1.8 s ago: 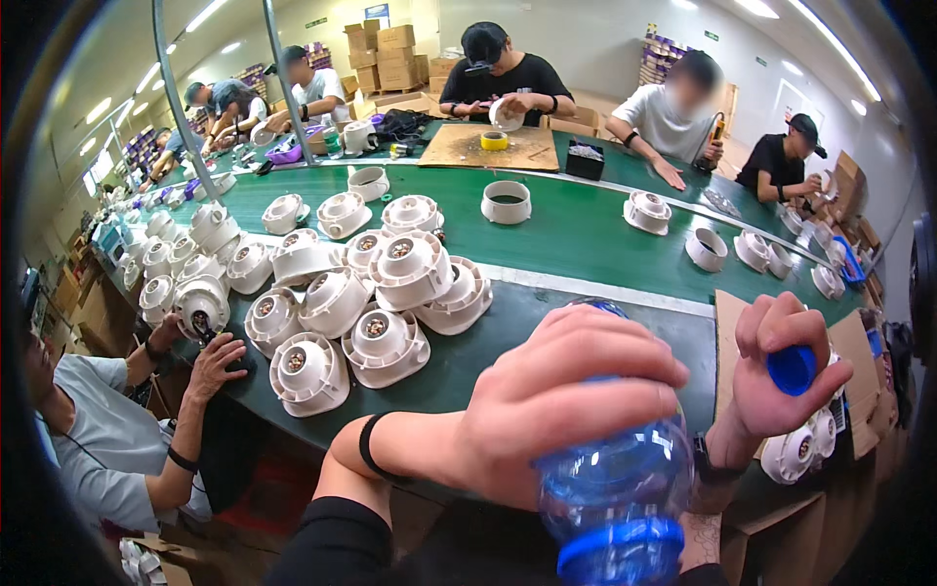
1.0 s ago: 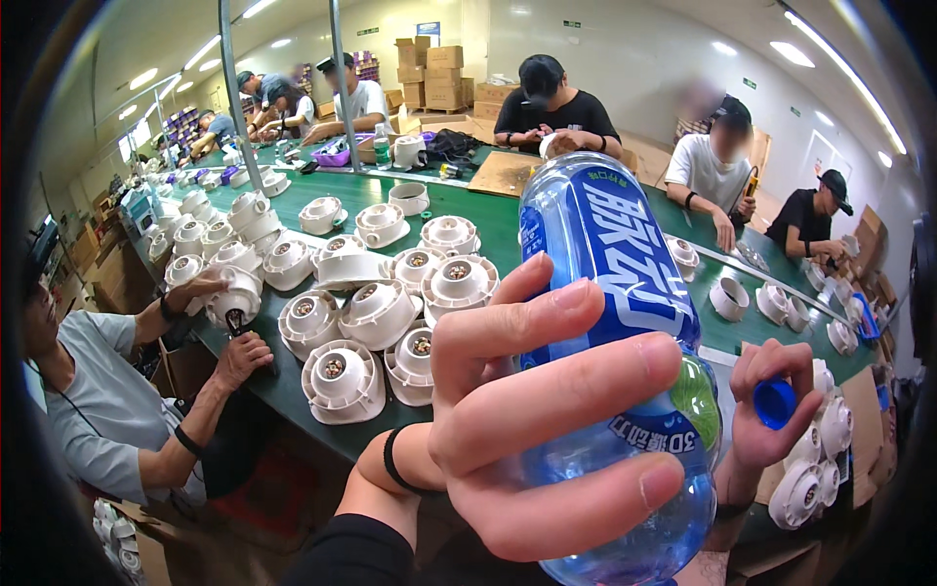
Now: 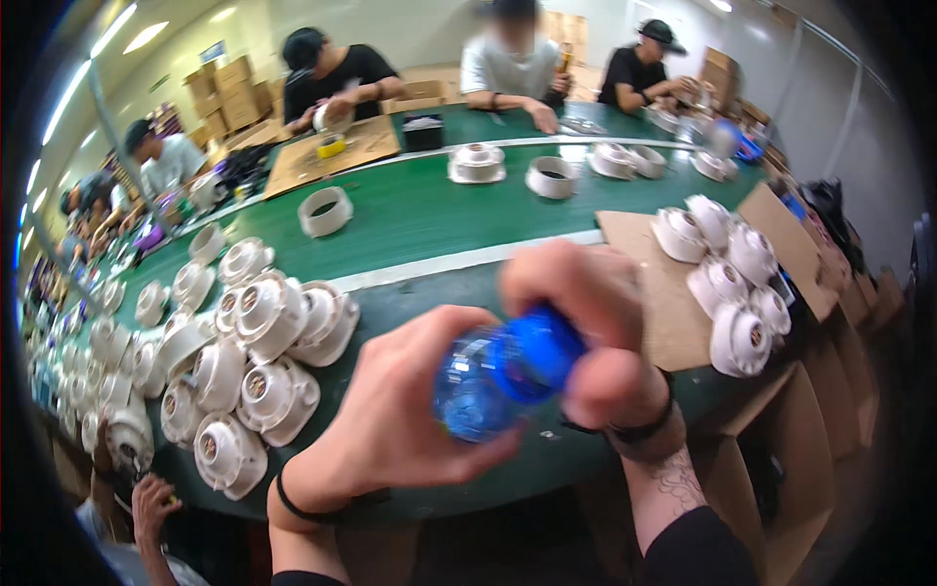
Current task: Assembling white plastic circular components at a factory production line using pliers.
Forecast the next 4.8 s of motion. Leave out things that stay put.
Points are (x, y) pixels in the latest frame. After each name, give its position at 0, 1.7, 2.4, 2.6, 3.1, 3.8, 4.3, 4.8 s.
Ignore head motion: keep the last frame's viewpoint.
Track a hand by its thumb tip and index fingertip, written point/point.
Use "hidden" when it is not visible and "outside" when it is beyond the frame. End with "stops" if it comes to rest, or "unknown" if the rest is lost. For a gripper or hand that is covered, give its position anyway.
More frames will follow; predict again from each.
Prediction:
blue plastic drink bottle: (483, 384) (402, 388) (430, 320) (565, 318) (704, 277) (710, 282) stops
blue bottle cap: (542, 349) hidden (506, 265) (572, 257) (676, 247) (740, 241) stops
orange-handled pliers: hidden (515, 367) (515, 367) (515, 367) (477, 354) (453, 353) (449, 346) (547, 279)
left hand: (516, 423)/(495, 326) (418, 385)/(435, 310) (484, 327)/(454, 266) (538, 369)/(508, 276) (452, 383)/(436, 378) (448, 374)/(448, 370) (439, 330)/(461, 326) (509, 265)/(478, 253)
right hand: (583, 423)/(529, 309) (383, 403)/(361, 330) (399, 284)/(433, 231) (558, 214)/(572, 213) (715, 197)/(727, 211) (458, 386)/(473, 350) (478, 367)/(456, 337) (541, 293)/(528, 292)

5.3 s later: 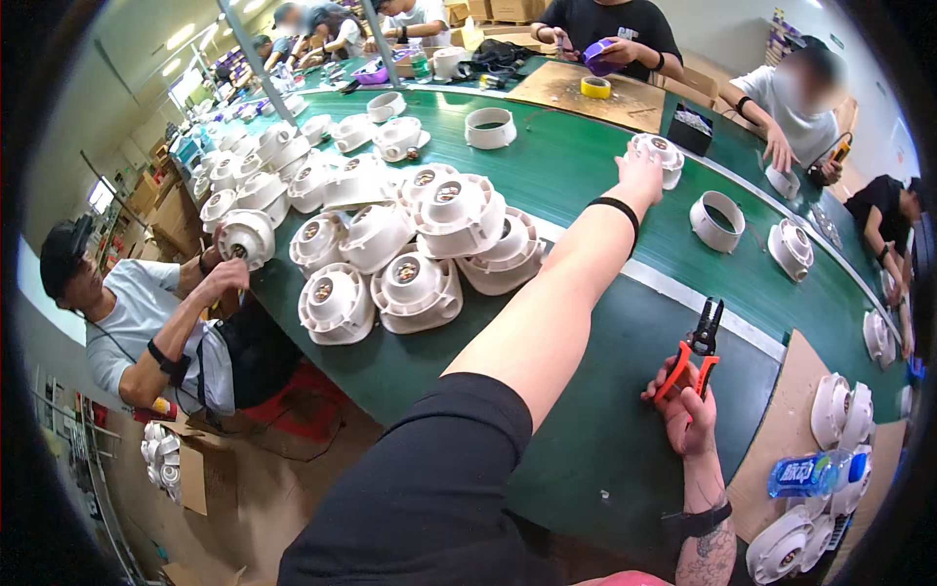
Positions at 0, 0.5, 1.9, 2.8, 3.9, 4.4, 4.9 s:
orange-handled pliers: (698, 353) (689, 349) (681, 362) (674, 369) (591, 340) stops
white round plastic housing: (656, 158) (660, 165) (642, 318) (638, 320) (618, 320) stops
left hand: (648, 190)/(651, 158) (658, 182)/(654, 164) (578, 328)/(582, 278) (572, 322)/(585, 279) (569, 287)/(568, 286) stops
right hand: (687, 390)/(673, 356) (688, 385)/(666, 354) (681, 402)/(678, 345) (659, 406)/(690, 351) (644, 332)/(635, 289) (644, 322)/(636, 279) (652, 322)/(645, 286)

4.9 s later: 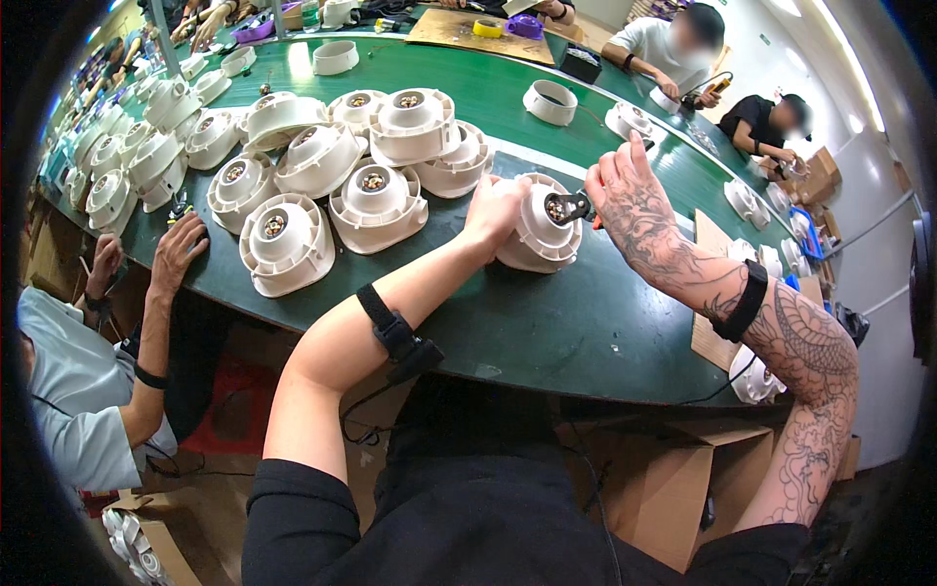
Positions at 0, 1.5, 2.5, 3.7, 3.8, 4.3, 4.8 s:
orange-handled pliers: (587, 204) (586, 211) (605, 253) (576, 230) (575, 229) (583, 228) (609, 203)
white round plastic housing: (539, 223) (530, 198) (501, 158) (250, 174) (256, 173) (287, 172) (287, 172)
left hand: (524, 179)/(510, 184) (532, 165)/(495, 142) (516, 159)/(486, 109) (212, 150)/(214, 148) (214, 153)/(217, 152) (385, 192)/(370, 173) (565, 237)/(558, 227)
right hand: (617, 193)/(604, 167) (605, 232)/(611, 204) (614, 217)/(603, 258) (604, 204)/(594, 247) (604, 206)/(593, 245) (615, 204)/(600, 236) (598, 235)/(609, 226)

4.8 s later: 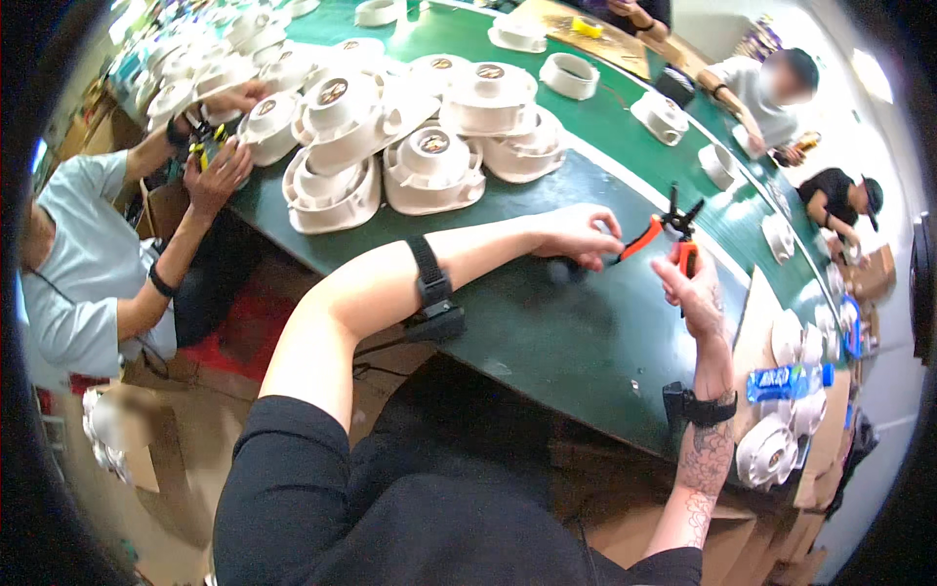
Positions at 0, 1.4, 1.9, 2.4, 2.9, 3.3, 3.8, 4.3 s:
orange-handled pliers: (674, 231) (620, 180) (614, 173) (635, 116) (655, 153) (636, 298) (685, 226) (650, 220)
white round plastic housing: (660, 117) (660, 117) (660, 117) (634, 96) (631, 141) (622, 235) (609, 231) (588, 233)
small round metal insert: hidden hidden hidden hidden hidden (646, 226) (628, 221) (611, 224)
left hand: (620, 254)/(616, 242) (610, 238)/(611, 227) (607, 246)/(612, 226) (613, 252)/(621, 238) (622, 199)/(614, 201) (616, 216)/(609, 211) (607, 199)/(597, 202) (590, 186)/(592, 201)
right hand: (654, 262)/(668, 256) (662, 226)/(626, 208) (590, 194)/(593, 178) (636, 137)/(641, 115) (651, 197)/(655, 149) (651, 334)/(646, 276) (709, 232)/(704, 196) (673, 213)/(665, 182)

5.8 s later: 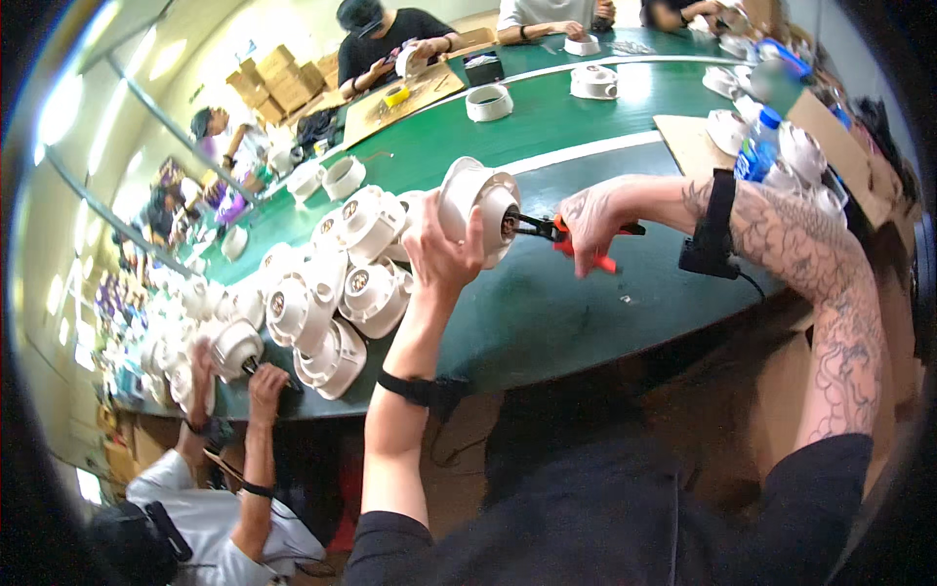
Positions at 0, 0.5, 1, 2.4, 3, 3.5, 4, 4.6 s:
orange-handled pliers: (556, 231) (605, 225) (662, 239) (505, 139) (562, 100) (543, 116) (569, 165) (549, 172)
white round plastic housing: (479, 212) (550, 170) (485, 178) (393, 165) stops
white round plastic housing: (593, 82) (593, 82) (593, 82) (593, 82) (593, 82) (524, 117) (523, 213) (518, 216)
small round metal insert: (508, 223) (587, 198) (658, 198) (440, 123) stops
left hand: (479, 208)/(446, 189) (536, 183)/(497, 153) (437, 149)/(446, 159) (520, 198)/(520, 200) (515, 198)/(518, 198) (497, 186)/(510, 189) (512, 193)/(515, 193) (501, 190)/(493, 196)
right hand: (586, 276)/(589, 257) (614, 284)/(618, 269) (655, 286)/(662, 275) (511, 172)/(512, 148) (567, 126)/(570, 101) (556, 145)/(557, 121) (601, 178)/(563, 147) (559, 157)/(546, 144)

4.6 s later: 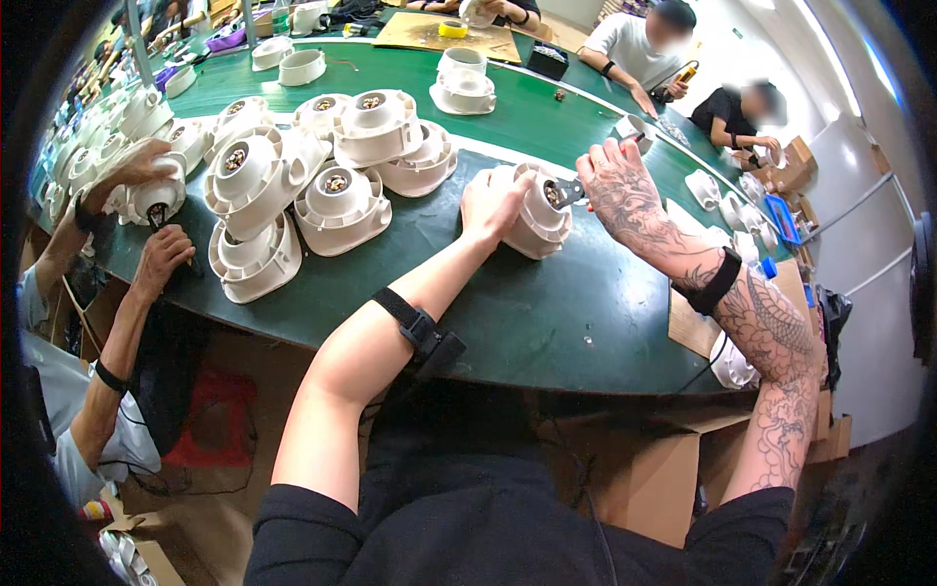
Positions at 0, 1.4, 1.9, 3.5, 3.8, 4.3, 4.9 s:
orange-handled pliers: (580, 189) (610, 224) (634, 268) (568, 208) (566, 211) (567, 184) (611, 226)
white round plastic housing: (536, 211) (520, 215) (534, 216) (517, 235) (517, 237) (506, 198) (516, 233)
left hand: (524, 176)/(505, 176) (514, 178)/(510, 187) (519, 178)/(512, 196) (531, 192)/(535, 203) (534, 194)/(535, 207) (514, 156)/(504, 162) (536, 197)/(523, 161)
right hand: (597, 184)/(593, 165) (597, 256)/(602, 244) (639, 291)/(648, 269) (595, 193)/(577, 169) (587, 195)/(574, 169) (589, 170)/(586, 153) (607, 258)/(594, 238)

